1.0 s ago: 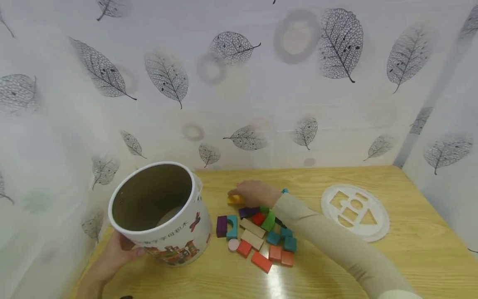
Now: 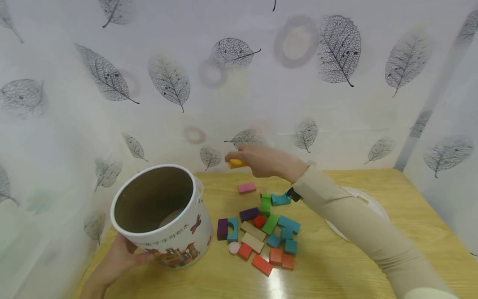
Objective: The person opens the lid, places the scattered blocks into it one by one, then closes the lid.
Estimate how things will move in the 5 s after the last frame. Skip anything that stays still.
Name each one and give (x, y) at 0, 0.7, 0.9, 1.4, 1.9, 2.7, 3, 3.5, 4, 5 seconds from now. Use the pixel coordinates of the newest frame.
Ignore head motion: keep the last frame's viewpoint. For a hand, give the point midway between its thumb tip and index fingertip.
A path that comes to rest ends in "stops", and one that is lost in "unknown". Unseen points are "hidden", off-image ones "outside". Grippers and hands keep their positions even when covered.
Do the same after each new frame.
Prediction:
yellow wooden block: (237, 163) (205, 159) (186, 167) (155, 191) (141, 197) hidden hidden hidden hidden hidden
right hand: (240, 163) (209, 161) (191, 170) (159, 194) (145, 196) (161, 173) (219, 156) (276, 195) (284, 201) (283, 205)

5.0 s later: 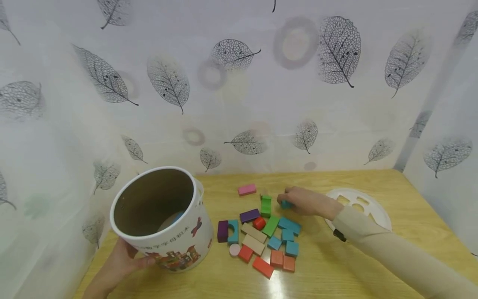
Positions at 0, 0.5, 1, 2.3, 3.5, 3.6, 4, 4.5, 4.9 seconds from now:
teal arch block: (287, 203) (282, 186) (274, 174) (198, 170) (150, 192) (149, 193) (153, 200) hidden hidden
right hand: (283, 207) (280, 189) (274, 177) (200, 173) (150, 195) (149, 196) (147, 197) (174, 176) (239, 179)

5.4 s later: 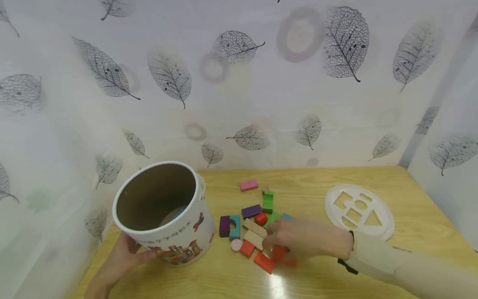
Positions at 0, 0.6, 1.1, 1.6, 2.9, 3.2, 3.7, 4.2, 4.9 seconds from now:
orange cube block: (279, 252) hidden hidden (280, 234) (275, 191) (268, 180) (259, 163) (237, 158) (181, 174)
right hand: (273, 252) (280, 250) (280, 244) (280, 237) (277, 200) (270, 188) (259, 171) (237, 165) (179, 180)

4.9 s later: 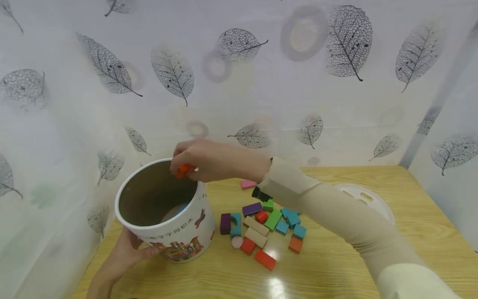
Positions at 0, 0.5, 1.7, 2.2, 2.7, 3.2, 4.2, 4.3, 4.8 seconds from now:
orange cube block: (184, 170) (161, 176) hidden hidden hidden hidden hidden hidden hidden
teal cube block: (294, 219) (294, 219) (294, 219) (294, 219) (294, 219) (295, 219) (301, 209) (301, 206) (298, 205)
right hand: (181, 177) (161, 181) (156, 178) (190, 156) (270, 198) (288, 225) (299, 214) (298, 211) (296, 210)

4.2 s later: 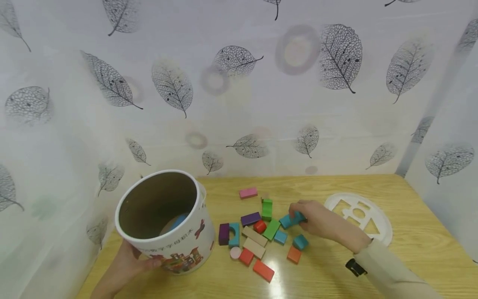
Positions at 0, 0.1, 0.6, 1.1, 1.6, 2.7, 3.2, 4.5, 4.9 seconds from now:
teal cube block: (297, 218) (297, 215) (294, 214) (286, 201) (263, 189) (210, 180) (177, 189) hidden (177, 216)
right hand: (296, 222) (295, 219) (293, 218) (287, 208) (263, 196) (208, 186) (176, 194) (157, 195) (187, 177)

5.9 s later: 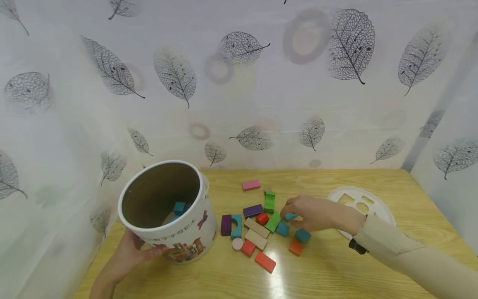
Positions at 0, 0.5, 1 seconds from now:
right hand: (286, 222) (300, 241) (300, 242)

